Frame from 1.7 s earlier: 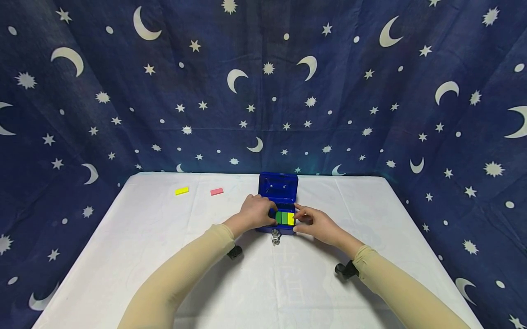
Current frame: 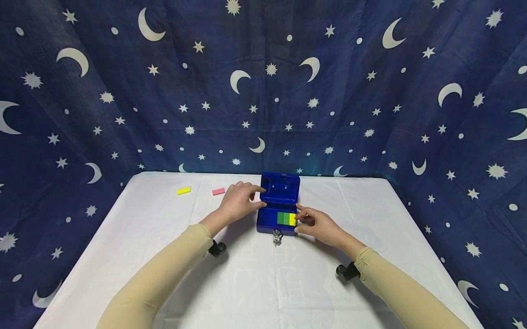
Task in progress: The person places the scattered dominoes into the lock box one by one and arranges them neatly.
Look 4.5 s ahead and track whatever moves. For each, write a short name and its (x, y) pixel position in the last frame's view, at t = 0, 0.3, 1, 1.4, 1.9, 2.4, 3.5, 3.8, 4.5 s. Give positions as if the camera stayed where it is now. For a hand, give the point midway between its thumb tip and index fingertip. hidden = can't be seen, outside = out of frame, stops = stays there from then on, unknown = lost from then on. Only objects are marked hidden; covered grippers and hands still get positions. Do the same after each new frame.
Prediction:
pink domino: (218, 191) (218, 191) (218, 191) (218, 191) (220, 191) (219, 191) (222, 201) stops
left hand: (267, 199) (249, 189) (224, 186) (218, 191) (214, 193) (214, 195) (219, 208) stops

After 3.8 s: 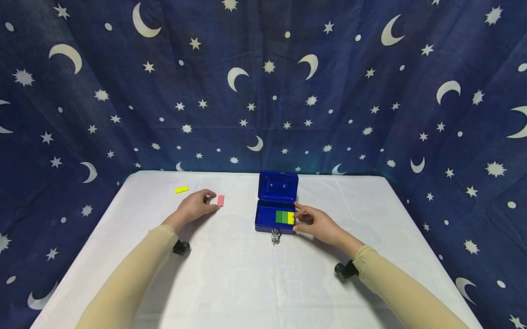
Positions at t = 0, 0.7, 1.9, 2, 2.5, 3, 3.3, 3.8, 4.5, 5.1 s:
pink domino: (221, 200) (221, 202) (223, 203) (224, 203) (229, 201) (233, 201) (238, 201) (247, 201) (261, 205) (269, 211)
left hand: (218, 202) (218, 203) (221, 206) (223, 206) (227, 203) (231, 203) (235, 203) (246, 203) (259, 206) (268, 213)

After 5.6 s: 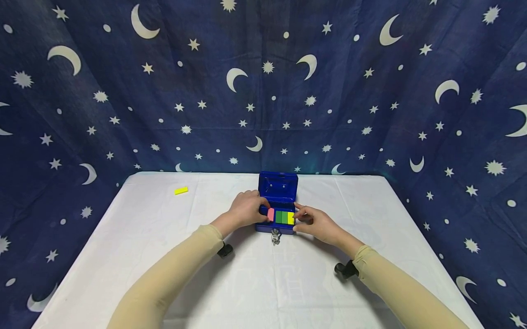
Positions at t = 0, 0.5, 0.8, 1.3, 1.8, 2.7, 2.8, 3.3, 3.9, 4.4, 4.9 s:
left hand: (270, 215) (269, 217) (269, 218) (269, 218) (270, 218) (272, 216) (272, 216) (270, 206) (251, 198) (223, 195) (194, 195)

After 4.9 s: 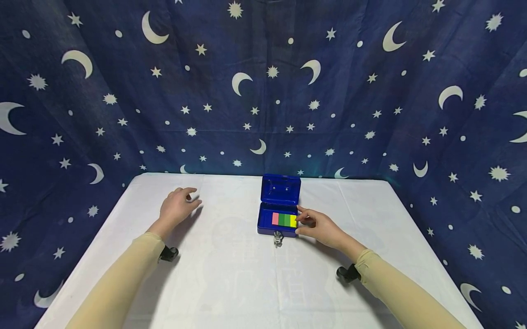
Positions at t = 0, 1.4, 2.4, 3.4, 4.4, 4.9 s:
left hand: (198, 196) (179, 196) (180, 198) (192, 201) (183, 201) (184, 202)

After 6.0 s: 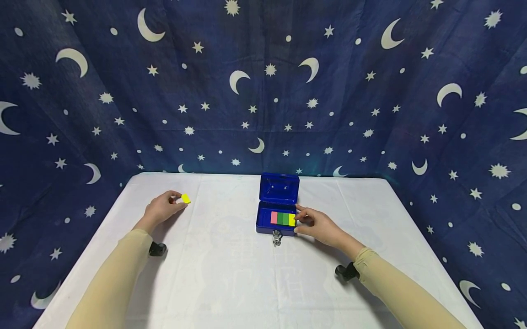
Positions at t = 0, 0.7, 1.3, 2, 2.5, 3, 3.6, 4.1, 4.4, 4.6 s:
yellow domino: (186, 198) (208, 194) (236, 197) (252, 205) (261, 209) (266, 212) (268, 216) stops
left hand: (182, 201) (205, 195) (235, 199) (250, 207) (259, 210) (265, 214) stops

